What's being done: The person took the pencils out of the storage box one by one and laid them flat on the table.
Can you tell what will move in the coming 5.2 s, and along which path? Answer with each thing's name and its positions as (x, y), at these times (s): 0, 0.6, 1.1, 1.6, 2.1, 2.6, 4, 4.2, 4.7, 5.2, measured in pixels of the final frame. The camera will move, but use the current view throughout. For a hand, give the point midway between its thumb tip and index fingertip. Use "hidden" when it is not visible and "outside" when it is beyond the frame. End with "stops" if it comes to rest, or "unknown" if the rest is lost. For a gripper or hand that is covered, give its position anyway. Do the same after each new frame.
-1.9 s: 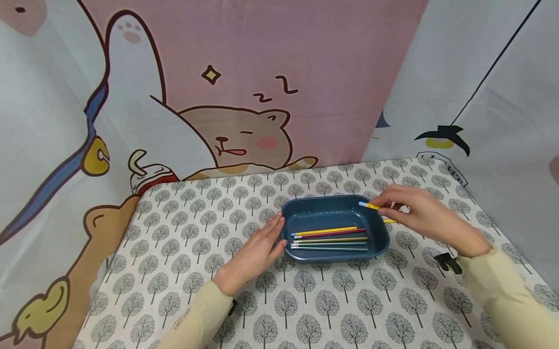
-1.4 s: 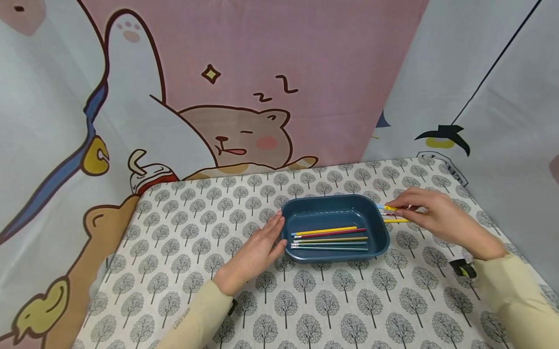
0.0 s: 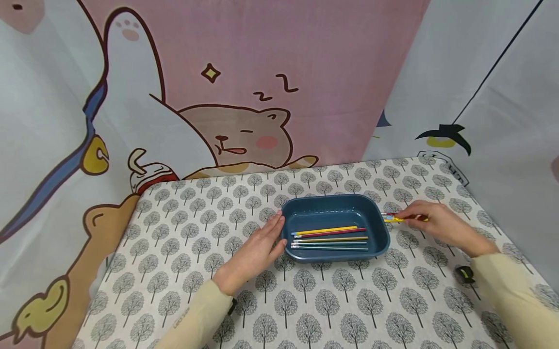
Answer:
yellow pencil with blue eraser: (401, 220) (397, 226) (396, 229) (396, 229) (397, 228) (396, 228) hidden (425, 233) stops
right hand: (408, 221) (403, 228) (402, 229) (402, 230) (401, 230) (402, 230) (381, 206) (367, 206) (336, 211) (319, 218)

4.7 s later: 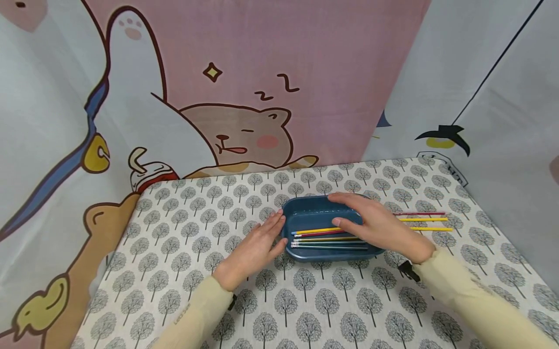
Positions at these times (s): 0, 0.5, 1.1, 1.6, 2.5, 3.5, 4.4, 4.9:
yellow pencil with blue eraser: (324, 231) (324, 231) (324, 231) (324, 231) (311, 233) (313, 235) (320, 226) (332, 219)
right hand: (337, 210) (319, 217) (310, 224) (307, 227) (315, 233) (319, 237) (323, 228) (334, 221)

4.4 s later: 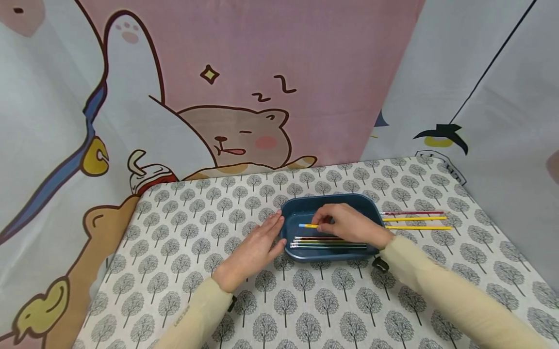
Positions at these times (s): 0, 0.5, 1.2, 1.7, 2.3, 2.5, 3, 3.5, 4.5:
yellow pencil with blue eraser: (314, 226) (325, 219) (348, 217) (371, 215) (395, 218) (398, 219) (404, 225) (400, 230) (399, 235)
right hand: (321, 228) (332, 221) (357, 219) (379, 217) (404, 219) (409, 221) (415, 227) (410, 231) (406, 237)

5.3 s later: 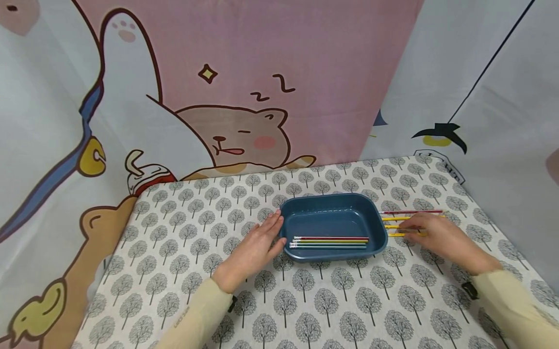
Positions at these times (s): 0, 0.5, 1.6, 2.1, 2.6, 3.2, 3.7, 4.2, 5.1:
red pencil with white eraser: (331, 238) (331, 238) (331, 238) (331, 238) (331, 238) (331, 238) (331, 238) (311, 238) (311, 239)
right hand: (409, 232) (402, 219) (331, 217) (315, 222) (309, 229) (312, 232) (315, 237) stops

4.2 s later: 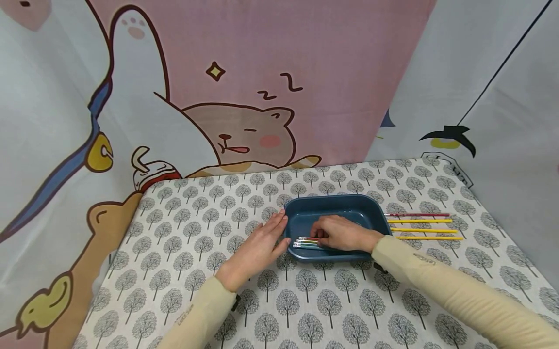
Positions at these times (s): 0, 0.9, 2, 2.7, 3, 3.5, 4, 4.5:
red pencil with white eraser: (315, 238) (317, 240) (328, 234) (343, 234) (352, 233) (365, 232) (381, 230) (401, 232)
right hand: (321, 242) (322, 242) (327, 230) (340, 229) (347, 229) (361, 228) (379, 227) (403, 230)

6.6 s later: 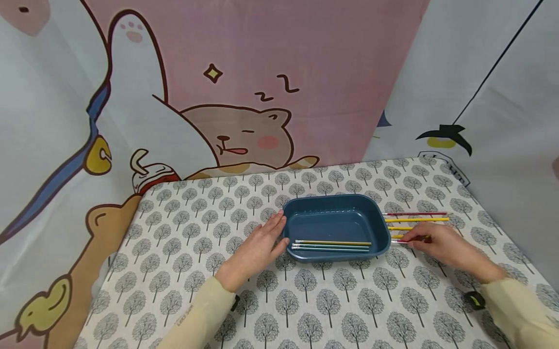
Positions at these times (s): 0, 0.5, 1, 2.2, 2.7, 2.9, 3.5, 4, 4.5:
right hand: (413, 244) (410, 244) (409, 245) (409, 247) (410, 244) (415, 243) (406, 232) (369, 226) (336, 225)

